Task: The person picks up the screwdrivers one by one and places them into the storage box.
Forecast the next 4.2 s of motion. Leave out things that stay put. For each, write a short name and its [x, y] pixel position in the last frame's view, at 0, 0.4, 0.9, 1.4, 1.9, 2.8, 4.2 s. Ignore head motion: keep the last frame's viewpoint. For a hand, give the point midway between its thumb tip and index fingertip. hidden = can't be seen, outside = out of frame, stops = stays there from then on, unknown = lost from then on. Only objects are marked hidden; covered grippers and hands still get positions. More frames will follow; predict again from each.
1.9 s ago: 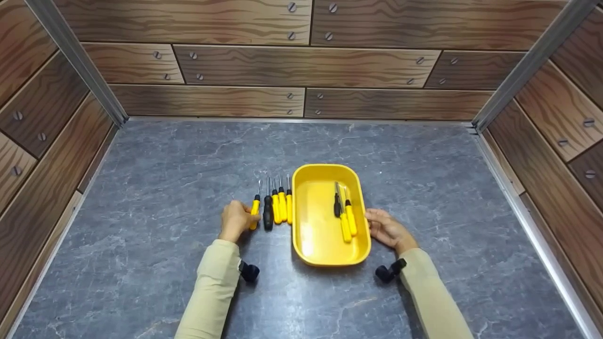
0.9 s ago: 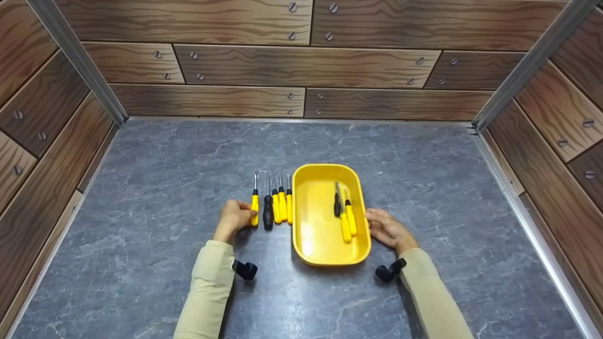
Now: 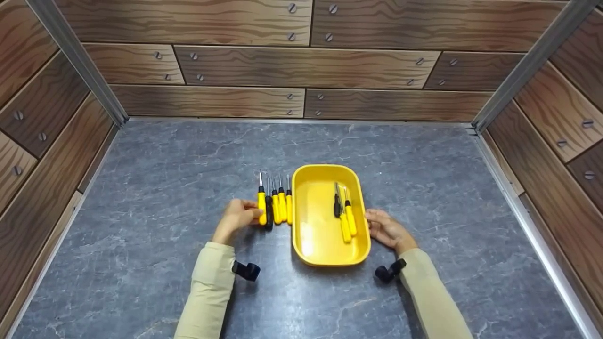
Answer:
yellow-handled screwdriver: [262, 202] [265, 201] [268, 201] [272, 200] [275, 198] [283, 195] [298, 194]
left hand: [272, 214] [274, 213] [277, 213] [281, 212] [285, 210] [294, 207] [308, 208]

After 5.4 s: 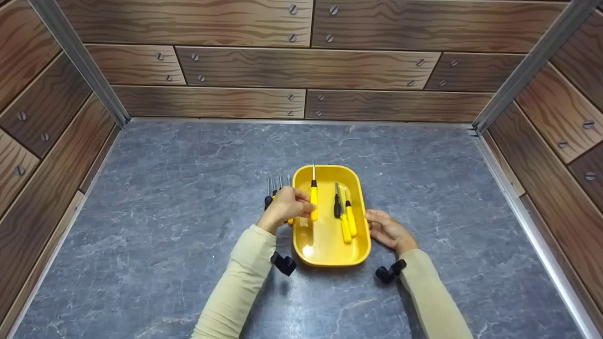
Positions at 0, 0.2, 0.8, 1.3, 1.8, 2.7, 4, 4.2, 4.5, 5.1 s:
yellow-handled screwdriver: [314, 195] [316, 195] [322, 197] [327, 198] [329, 204] [330, 209] stops
left hand: [323, 209] [325, 209] [330, 215] [336, 214] stops

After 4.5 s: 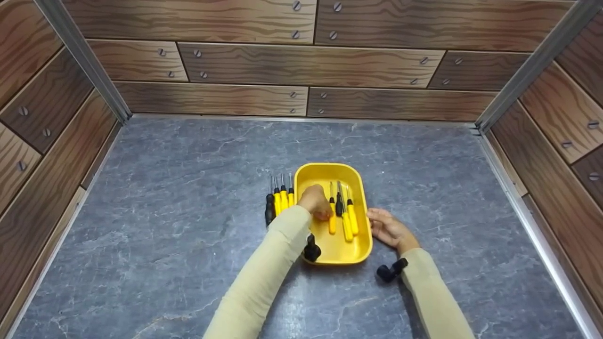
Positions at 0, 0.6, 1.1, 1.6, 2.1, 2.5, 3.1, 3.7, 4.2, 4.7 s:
left hand: [335, 215] [336, 214] [336, 213] [337, 209] [338, 210] [338, 210] [328, 206] [318, 203] [306, 200] [301, 201]

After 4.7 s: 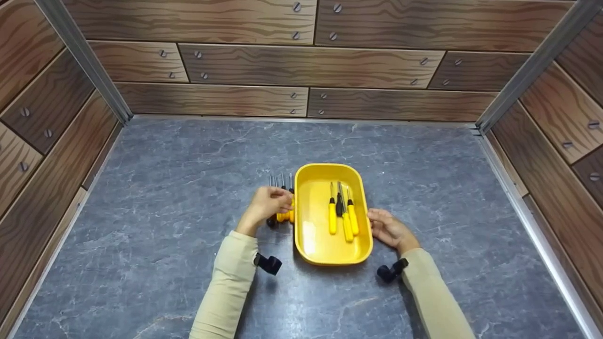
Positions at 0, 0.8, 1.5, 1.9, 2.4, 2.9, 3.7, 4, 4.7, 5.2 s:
left hand: [301, 201] [286, 207] [278, 214] stops

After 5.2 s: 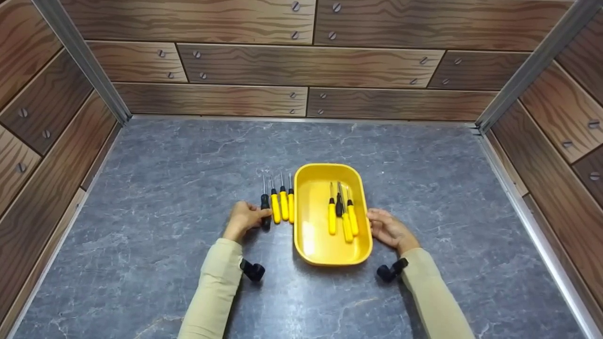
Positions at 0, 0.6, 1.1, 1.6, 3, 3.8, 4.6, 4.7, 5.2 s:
large black-handled screwdriver: [265, 202] [265, 201] [267, 198] [270, 195] [280, 191] [290, 188] [298, 187] stops
left hand: [278, 216] [277, 215] [279, 213] [281, 210] [294, 206] [303, 204] [312, 205] stops

